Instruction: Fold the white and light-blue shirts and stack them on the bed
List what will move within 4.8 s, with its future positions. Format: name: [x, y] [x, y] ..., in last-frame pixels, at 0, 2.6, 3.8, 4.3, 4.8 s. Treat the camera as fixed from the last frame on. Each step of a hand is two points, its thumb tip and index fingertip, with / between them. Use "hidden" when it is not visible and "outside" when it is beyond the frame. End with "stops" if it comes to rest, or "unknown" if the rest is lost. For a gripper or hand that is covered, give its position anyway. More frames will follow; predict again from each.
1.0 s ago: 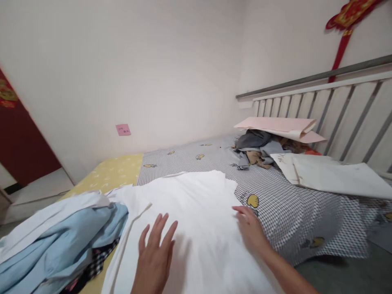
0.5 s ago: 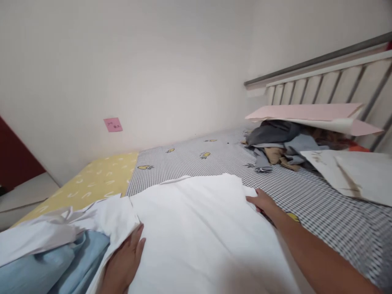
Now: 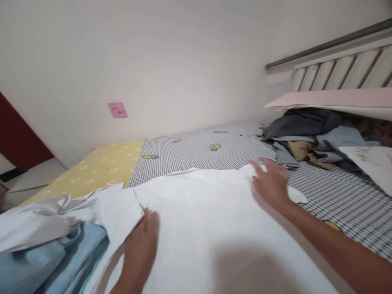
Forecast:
white T-shirt: [205, 241] outside [206, 282] [169, 281] outside

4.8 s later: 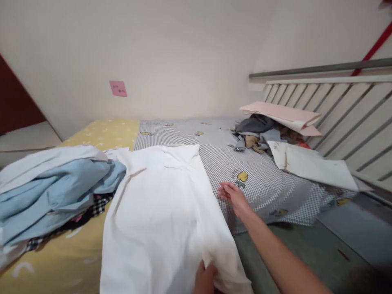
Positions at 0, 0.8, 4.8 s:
right hand: [220, 184]/[219, 184] outside [222, 243]/[218, 225]

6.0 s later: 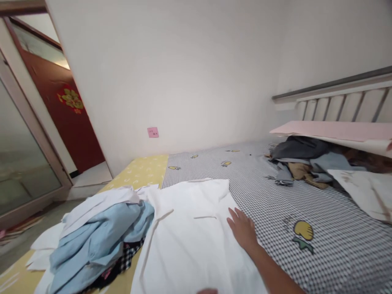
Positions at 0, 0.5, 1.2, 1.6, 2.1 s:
white T-shirt: [195, 245] [195, 245] [194, 228] [195, 228] hidden

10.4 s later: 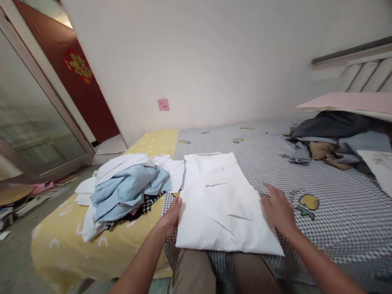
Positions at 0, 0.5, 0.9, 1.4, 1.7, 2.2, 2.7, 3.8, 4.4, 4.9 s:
right hand: [258, 194]/[257, 185] [209, 209]/[206, 199] [208, 208]/[206, 197] [226, 194]/[222, 188] [249, 225]/[242, 221] [225, 200]/[220, 192] [208, 213]/[204, 197] [250, 197]/[242, 187] [278, 236]/[257, 217] [254, 223]/[245, 214]

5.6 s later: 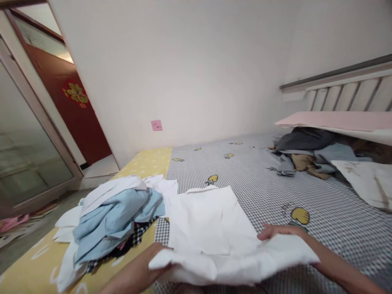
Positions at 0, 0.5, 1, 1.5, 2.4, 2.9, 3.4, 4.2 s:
white T-shirt: [217, 241] [209, 213] [209, 215] [206, 217] [206, 217] [206, 217] [206, 217] [204, 199]
left hand: [171, 258]/[175, 251] [181, 190]/[188, 199] [175, 209]/[169, 207] [190, 207]/[189, 196] [191, 204]/[190, 197] [172, 237]/[176, 224] [163, 242]/[165, 232] [177, 264]/[180, 258]
right hand: [272, 240]/[264, 239] [228, 186]/[227, 187] [234, 188]/[235, 179] [207, 196]/[205, 188] [235, 211]/[234, 202] [235, 209]/[235, 201] [210, 248]/[187, 229] [202, 201]/[200, 193]

